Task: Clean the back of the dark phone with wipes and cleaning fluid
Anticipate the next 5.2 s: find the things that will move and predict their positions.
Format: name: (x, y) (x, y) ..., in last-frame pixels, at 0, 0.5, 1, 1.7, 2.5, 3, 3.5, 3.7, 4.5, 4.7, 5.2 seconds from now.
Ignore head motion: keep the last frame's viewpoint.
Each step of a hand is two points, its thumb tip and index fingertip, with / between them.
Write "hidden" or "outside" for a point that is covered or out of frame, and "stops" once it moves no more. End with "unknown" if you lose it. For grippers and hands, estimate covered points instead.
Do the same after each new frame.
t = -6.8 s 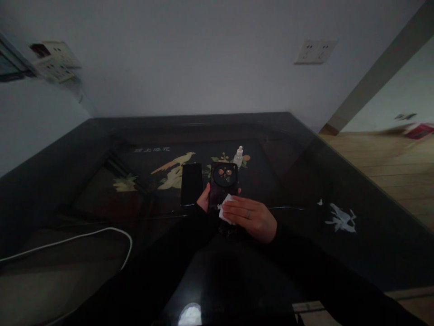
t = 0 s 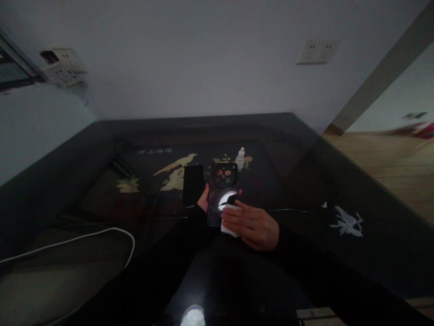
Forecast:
dark phone case with round camera cutout: (223, 195) (228, 199) (228, 201) (233, 205) stops
folded white wipe: (230, 221) (248, 190) (254, 184) (254, 182) (241, 184) (252, 179) (244, 185) (241, 187) (243, 193) (266, 179) (254, 190)
left hand: (210, 184)/(235, 186) (215, 183)/(238, 186) (217, 186)/(242, 193) (222, 187)/(248, 199) (228, 196)/(241, 192) (224, 189)/(250, 199) unknown
right hand: (241, 228)/(225, 219) (253, 202)/(239, 191) (260, 193)/(247, 180) (263, 191)/(248, 176) (248, 196)/(231, 187) (261, 188)/(247, 173) (248, 198)/(232, 187) (246, 199)/(231, 190) (252, 198)/(240, 191) (267, 172)/(264, 172) (250, 186)/(251, 181)

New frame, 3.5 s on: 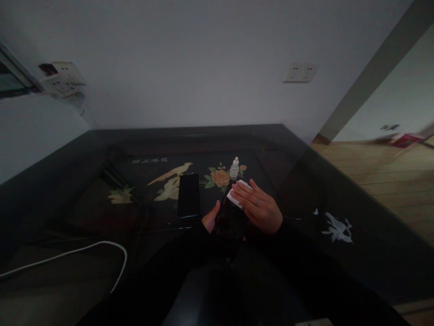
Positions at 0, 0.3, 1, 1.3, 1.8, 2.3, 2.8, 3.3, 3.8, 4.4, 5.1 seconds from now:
folded white wipe: (238, 194) (235, 196) (237, 202) (259, 188) (247, 198) (238, 200) (246, 197) (244, 207) (234, 212) (233, 209) (237, 205)
right hand: (243, 206)/(227, 196) (240, 208)/(226, 199) (246, 206)/(234, 200) (260, 181)/(257, 181) (244, 194)/(245, 189) (235, 194)/(239, 191) (242, 190)/(247, 189) (240, 200)/(245, 200) (230, 205)/(237, 207) (231, 200)/(238, 203) (235, 197)/(242, 200)

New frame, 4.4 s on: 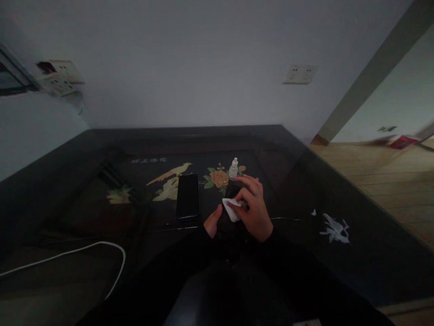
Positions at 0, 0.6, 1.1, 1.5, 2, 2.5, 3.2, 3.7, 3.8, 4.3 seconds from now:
dark phone case with round camera cutout: (231, 220) (232, 221) (229, 218) (233, 220) (229, 217) (225, 214) (219, 210) (220, 208) (219, 209) (217, 205)
folded white wipe: (232, 209) (236, 206) (242, 203) (243, 199) (232, 210) (242, 202) (247, 197) (217, 219) (214, 222) (258, 209)
left hand: (224, 202)/(238, 198) (220, 202)/(235, 197) (220, 201)/(240, 202) (223, 205)/(237, 203) (218, 199)/(232, 197) (215, 196)/(233, 195) (207, 195)/(233, 197) (210, 198)/(230, 201) (209, 197)/(233, 204) (203, 193)/(230, 195)
right hand: (230, 201)/(237, 204) (233, 198)/(241, 201) (237, 197)/(245, 199) (241, 191)/(249, 195) (228, 203)/(236, 205) (240, 195)/(250, 197) (245, 195)/(246, 189) (219, 227)/(209, 222) (214, 234)/(205, 229) (262, 209)/(253, 206)

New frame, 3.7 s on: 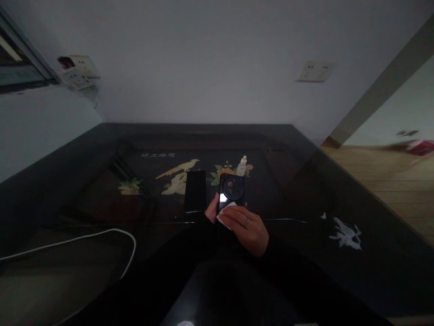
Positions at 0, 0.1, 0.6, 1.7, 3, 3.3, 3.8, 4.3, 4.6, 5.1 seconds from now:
dark phone case with round camera cutout: (231, 205) (230, 205) (229, 202) (229, 196) (227, 186) stops
black smartphone: (195, 191) (195, 191) (195, 191) (195, 191) (196, 182) (224, 216) (226, 226) (230, 222) (232, 220) (232, 216)
folded white wipe: (226, 216) (223, 217) (267, 208) (271, 204) (237, 211) (264, 187) (230, 201) (221, 226) (221, 226) (221, 230)
left hand: (218, 194)/(237, 199) (217, 194)/(241, 202) (212, 189)/(238, 192) (242, 189)/(227, 171) (199, 180)/(192, 169) (217, 207)/(221, 193) (210, 200)/(229, 196) unknown
right hand: (227, 223)/(218, 217) (223, 230)/(214, 224) (272, 208)/(262, 205) (271, 201)/(265, 197) (235, 207)/(232, 206) (265, 183)/(262, 176) (231, 213)/(218, 206) (228, 231)/(216, 221) (228, 234)/(215, 224) (227, 240)/(213, 232)

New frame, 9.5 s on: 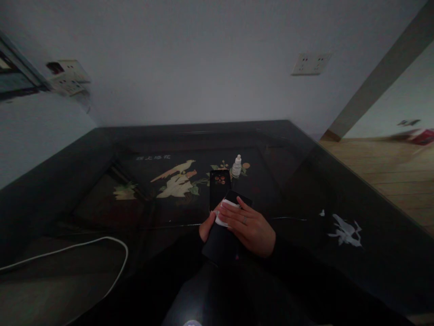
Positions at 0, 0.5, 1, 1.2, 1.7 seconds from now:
folded white wipe: (226, 214) (247, 196) (248, 211) (248, 208) (244, 214)
right hand: (233, 222)/(220, 214) (248, 202)/(242, 193) (254, 217)/(248, 219) (253, 217)/(236, 206) (248, 218)/(239, 216)

